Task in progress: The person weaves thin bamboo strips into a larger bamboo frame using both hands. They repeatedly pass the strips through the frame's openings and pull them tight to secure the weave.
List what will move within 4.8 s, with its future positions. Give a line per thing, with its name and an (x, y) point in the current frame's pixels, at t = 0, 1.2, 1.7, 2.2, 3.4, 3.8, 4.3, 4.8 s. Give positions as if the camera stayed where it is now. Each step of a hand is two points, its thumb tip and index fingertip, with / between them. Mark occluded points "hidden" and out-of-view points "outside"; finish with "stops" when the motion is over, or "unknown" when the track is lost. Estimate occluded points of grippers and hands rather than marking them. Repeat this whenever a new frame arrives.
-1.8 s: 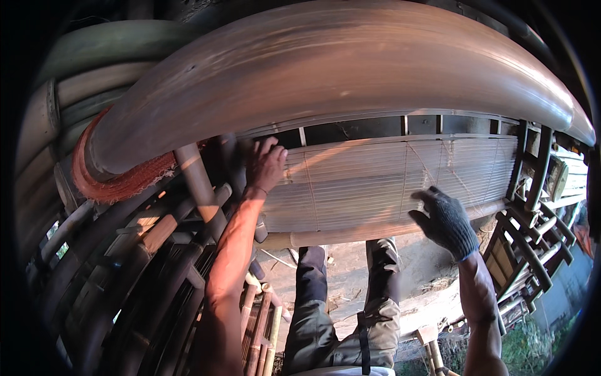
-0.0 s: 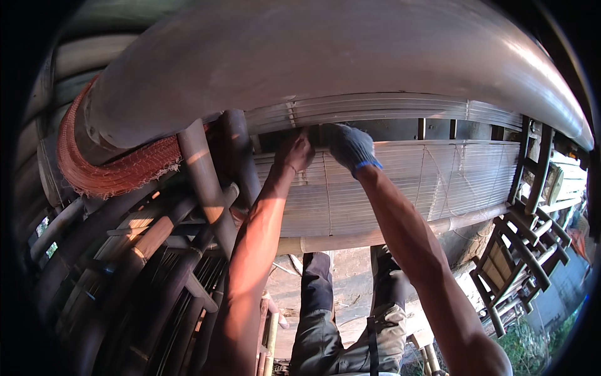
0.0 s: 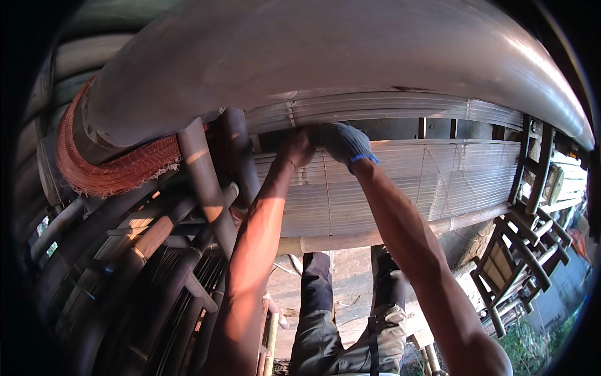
thin brown binding strip: (313, 143) (346, 153) (341, 167) (321, 175) (332, 171) stops
thin brown binding strip: (438, 174) (438, 174) (438, 174) (438, 174) (460, 201) (499, 184) (461, 144) (419, 129)
left hand: (312, 136)/(314, 127) (315, 144)/(310, 150) (318, 145)/(311, 149) (321, 148)/(316, 148) (427, 185)/(433, 179) (436, 160)/(424, 153) (389, 132)/(386, 128) (400, 128)/(393, 128)
right hand: (322, 137)/(325, 136) (390, 181)/(379, 189) (405, 148)/(391, 159) (325, 188)/(331, 189) (437, 193)/(437, 193) (497, 190)/(493, 183) (482, 135)/(479, 135) (408, 127)/(402, 124)

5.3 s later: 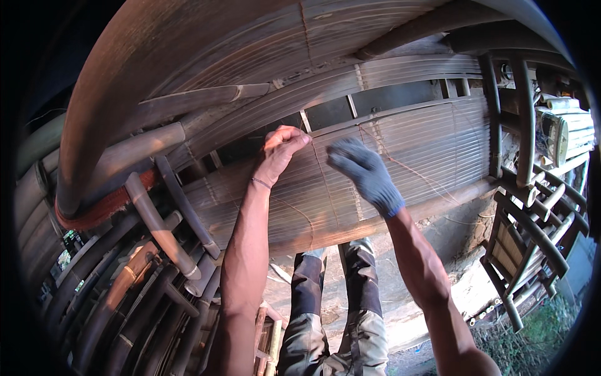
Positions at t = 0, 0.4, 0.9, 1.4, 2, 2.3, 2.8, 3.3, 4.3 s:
thin brown binding strip: (317, 141) (351, 148) (336, 160) (317, 160) (366, 187) (387, 165) stops
thin brown binding strip: (418, 175) (418, 175) (418, 175) (418, 175) (418, 175) (420, 176) (432, 119) (353, 107) (409, 159)
left hand: (308, 138)/(307, 142) (305, 131)/(301, 126) (323, 159)/(304, 131) (327, 161)/(310, 141) (322, 155)/(313, 127) (391, 172)/(405, 151) (341, 123)/(342, 109) (346, 117)/(342, 119) (367, 154)/(343, 130)
right hand: (338, 164)/(333, 153) (429, 185)/(415, 183) (406, 186)/(411, 200) (339, 169)/(346, 178) (397, 227)/(398, 227) (433, 201)/(449, 190) (489, 139)/(487, 141) (363, 112)/(361, 105) (440, 197)/(447, 179)

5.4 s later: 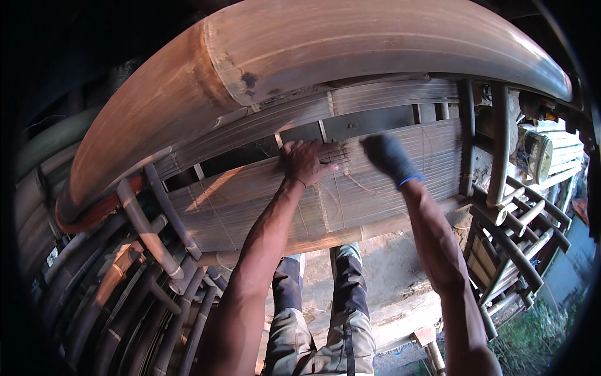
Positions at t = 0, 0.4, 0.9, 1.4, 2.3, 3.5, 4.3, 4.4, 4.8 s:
thin brown binding strip: (357, 179) (336, 174) (368, 193) (347, 189) (341, 146) (334, 133) (309, 138) (311, 137) (327, 133)
left hand: (334, 169)/(316, 148) (328, 171)/(311, 150) (322, 165)/(307, 140) (336, 179)/(336, 173) (320, 162)/(307, 158) (309, 139)/(300, 132) (306, 137)/(306, 127) (305, 138)/(305, 127) (310, 143)/(312, 134)
right hand: (352, 145)/(355, 149) (338, 176)/(340, 185) (403, 219)/(398, 227) (352, 195)/(353, 193) (364, 135)/(366, 129) (360, 141)/(360, 137) (314, 144)/(315, 133) (315, 143)/(320, 134) (349, 128)/(344, 117)

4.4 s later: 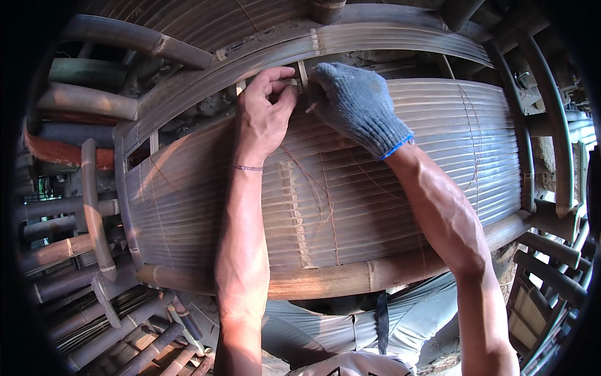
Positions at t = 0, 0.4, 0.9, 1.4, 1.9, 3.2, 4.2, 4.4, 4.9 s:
thin brown binding strip: (305, 94) (327, 86) (316, 84) (307, 89) (317, 86) (377, 58) (328, 90) (324, 87) (317, 89)
left hand: (291, 86)/(295, 73) (302, 98)/(304, 83) (302, 87)/(297, 82) (299, 90)/(294, 85) (291, 95)/(290, 82) (301, 92)/(297, 65) (301, 87)/(290, 91) stops
right hand: (309, 98)/(318, 87) (358, 62)/(353, 57) (330, 84)/(328, 70) (311, 86)/(313, 76) (336, 82)/(324, 45) (359, 88)/(362, 77) (349, 86)/(354, 82) (347, 83)/(352, 80) (337, 82)/(345, 80)

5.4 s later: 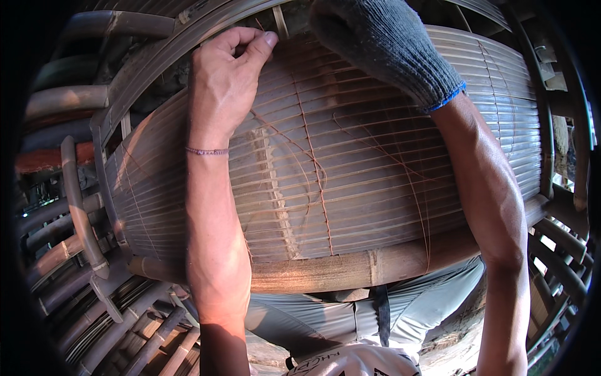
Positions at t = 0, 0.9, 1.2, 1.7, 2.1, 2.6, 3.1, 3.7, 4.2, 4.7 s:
thin brown binding strip: (296, 38) (290, 38) (291, 22) (283, 25) (280, 29) (278, 31) (326, 121) (271, 132) (271, 66) (295, 46)
left hand: (278, 35)/(267, 40) (273, 44)/(267, 38) (266, 55)/(260, 53) (265, 54)/(264, 39) (272, 37)/(268, 29) (270, 43)/(262, 39) (273, 67)/(279, 76) (250, 71)/(255, 77) (254, 61)/(266, 66) (302, 55)/(307, 44)
right hand: (322, 22)/(332, 20) (311, 30)/(321, 25) (307, 38)/(316, 28) (294, 35)/(304, 30) (291, 31)/(299, 26) (289, 32)/(295, 22) (366, 149)/(364, 130) (331, 203)/(326, 137) (291, 58)/(289, 42) (307, 53)/(317, 51)

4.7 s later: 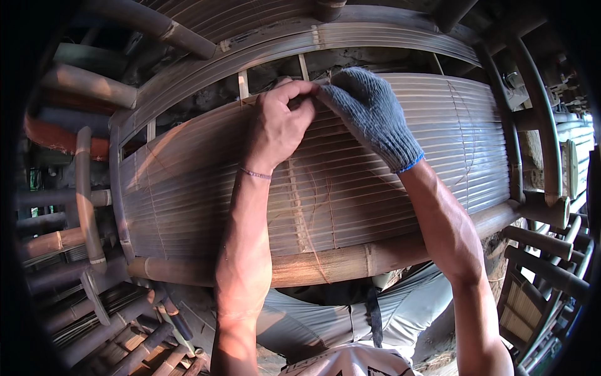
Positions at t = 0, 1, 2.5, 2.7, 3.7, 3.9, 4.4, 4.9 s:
thin brown binding strip: (316, 86) (313, 80) (310, 77) (308, 81) (315, 90) (365, 176) (331, 181) (331, 181)
thin brown binding strip: (471, 130) (471, 130) (471, 130) (471, 130) (471, 130) (471, 130) (471, 130) (435, 110)
left hand: (322, 94)/(325, 86) (308, 81)/(307, 80) (307, 83)/(303, 81) (303, 82)/(298, 78) (298, 91)/(293, 96) (353, 158)/(342, 170) (364, 294)/(360, 273) (409, 161)/(417, 138)
right hand: (325, 93)/(331, 92) (323, 82)/(321, 65) (316, 90)/(312, 73) (315, 91)/(317, 82) (331, 77)/(342, 75) (329, 99)/(337, 110) (469, 230)/(480, 208) (439, 95)/(442, 102)

